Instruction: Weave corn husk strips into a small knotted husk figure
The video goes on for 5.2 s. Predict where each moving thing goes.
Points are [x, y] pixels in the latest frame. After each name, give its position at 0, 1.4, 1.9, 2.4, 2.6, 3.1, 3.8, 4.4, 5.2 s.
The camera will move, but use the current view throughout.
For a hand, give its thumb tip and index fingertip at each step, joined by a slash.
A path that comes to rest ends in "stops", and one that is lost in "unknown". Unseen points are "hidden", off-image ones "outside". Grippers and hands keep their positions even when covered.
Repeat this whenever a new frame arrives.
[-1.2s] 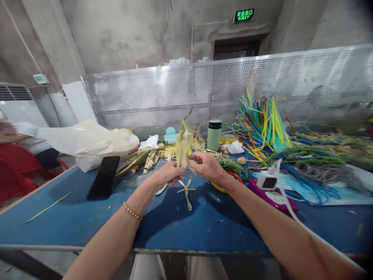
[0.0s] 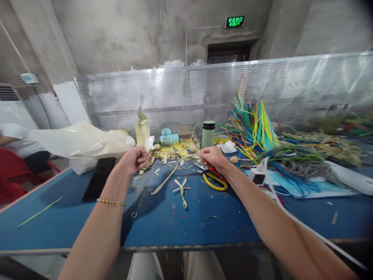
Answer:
broad pale corn husk with green tip: [143, 134] [163, 158] [152, 154] [152, 154] [152, 154] [152, 154] [158, 151] [192, 148] [191, 145]
thin greenish husk strip: hidden [185, 158] [188, 150] [173, 150] [173, 149] [176, 179] stops
left hand: [148, 153]/[139, 156] [162, 158]/[160, 163] [142, 145]/[144, 143] [180, 159]/[178, 164] [176, 161]/[171, 167] [167, 168]/[165, 175] [160, 165]/[159, 168] [182, 166]/[181, 162] [181, 159]/[181, 165]
right hand: [198, 156]/[201, 160] [194, 152]/[195, 156] [194, 156]/[200, 157] [177, 168]/[180, 169] [177, 167]/[180, 172] [184, 159]/[186, 163] [184, 164]/[184, 168] [188, 154]/[189, 156] [185, 154]/[187, 159]

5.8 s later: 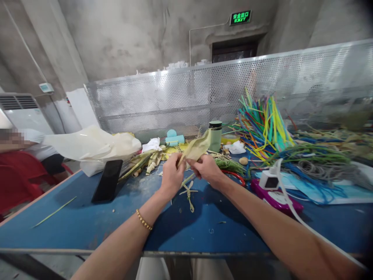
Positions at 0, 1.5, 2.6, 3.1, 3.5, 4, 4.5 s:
broad pale corn husk with green tip: [196, 149] [173, 155] [169, 153] [170, 152] [175, 155] [169, 155] [150, 145]
left hand: [184, 159]/[184, 162] [188, 168]/[186, 172] [183, 171]/[185, 168] [183, 172]/[185, 168] [188, 172]/[188, 166] [184, 162]/[183, 164] [142, 144]/[139, 148]
right hand: [184, 160]/[193, 168] [184, 171]/[192, 176] [188, 172]/[192, 173] [186, 174]/[190, 174] [189, 170]/[191, 172] [186, 165]/[189, 174] [203, 159]/[205, 165]

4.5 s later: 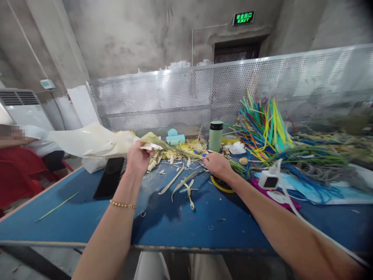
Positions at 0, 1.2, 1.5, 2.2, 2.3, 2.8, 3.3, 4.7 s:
broad pale corn husk with green tip: [154, 142] [173, 148] [169, 146] [160, 152] [163, 153] [181, 157] [184, 156] [189, 152]
narrow pale husk strip: [189, 154] [184, 147] [180, 155] [173, 188] [170, 184] stops
left hand: [145, 142]/[142, 145] [187, 161]/[181, 161] [180, 154]/[172, 160] [164, 145]/[165, 148] [166, 147]/[170, 150] [184, 159]/[182, 161] [182, 152]/[181, 160] [185, 168]/[180, 170]
right hand: [204, 159]/[206, 164] [180, 169]/[186, 172] [178, 174]/[185, 178] [170, 180]/[179, 197] [178, 164]/[183, 179] [184, 163]/[191, 170] [189, 158]/[193, 166] [186, 164]/[189, 168]

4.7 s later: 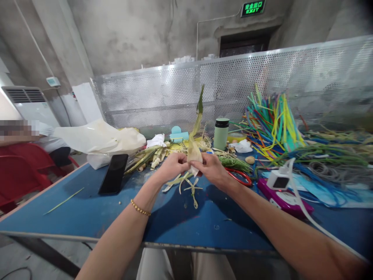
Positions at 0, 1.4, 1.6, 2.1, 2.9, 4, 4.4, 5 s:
broad pale corn husk with green tip: [194, 150] [187, 154] [188, 154] [250, 110] [161, 156] [177, 149] [163, 151] [155, 152]
wider tapered husk strip: hidden [183, 168] [177, 165] [172, 164] [169, 144] [184, 191] stops
left hand: [190, 166]/[185, 168] [186, 152]/[181, 162] [184, 152]/[183, 161] [174, 160]/[171, 165] [170, 143]/[176, 146] [188, 151]/[190, 158] unknown
right hand: [191, 162]/[194, 166] [188, 165]/[191, 171] [189, 166]/[191, 170] [263, 126]/[257, 152] [164, 162]/[166, 162] [187, 156]/[187, 165] [201, 148]/[200, 153] [194, 154]/[193, 156]

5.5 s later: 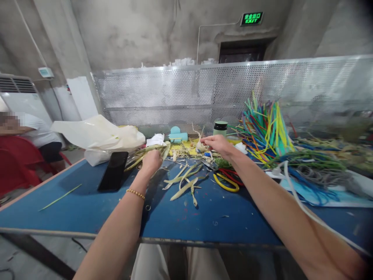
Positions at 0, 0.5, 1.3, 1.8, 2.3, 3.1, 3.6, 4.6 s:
broad pale corn husk with green tip: [163, 154] [165, 154] [167, 167] stops
small frayed husk scrap: [200, 143] [198, 142] [190, 152] [208, 143] [205, 141] [205, 141] [205, 141] hidden
olive corn husk with dark tip: hidden hidden hidden hidden [147, 156] [153, 153] [158, 150] [191, 140]
left hand: [160, 157]/[160, 160] [160, 158]/[161, 160] [193, 162]/[188, 168] [158, 150]/[159, 151] unknown
right hand: [205, 142]/[199, 142] [203, 145]/[196, 141] [186, 155]/[188, 155] [207, 142]/[204, 145] [195, 153]/[193, 152] [193, 157]/[190, 160] [189, 157]/[187, 161] [199, 146]/[196, 149]

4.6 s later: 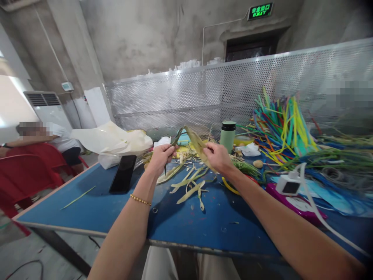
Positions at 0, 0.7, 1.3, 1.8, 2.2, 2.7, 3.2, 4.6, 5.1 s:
olive corn husk with dark tip: [195, 142] [206, 140] [194, 148] [188, 154] [178, 147] hidden hidden hidden hidden
large cream corn husk: hidden hidden hidden hidden hidden [172, 153] [182, 143] [196, 148] [189, 147]
left hand: [177, 147]/[178, 149] [170, 165]/[170, 164] [180, 167]/[180, 165] [163, 160]/[161, 161] [169, 157]/[167, 154] [169, 162]/[167, 160] [161, 160]/[159, 157] [191, 151]/[195, 155] [196, 160]/[194, 159]
right hand: [205, 149]/[202, 152] [219, 144]/[217, 145] [196, 137]/[198, 140] [186, 150]/[184, 152] [189, 154]/[187, 157] [179, 156]/[177, 157] [183, 142]/[183, 143] [202, 151]/[200, 148] [197, 150]/[197, 149]

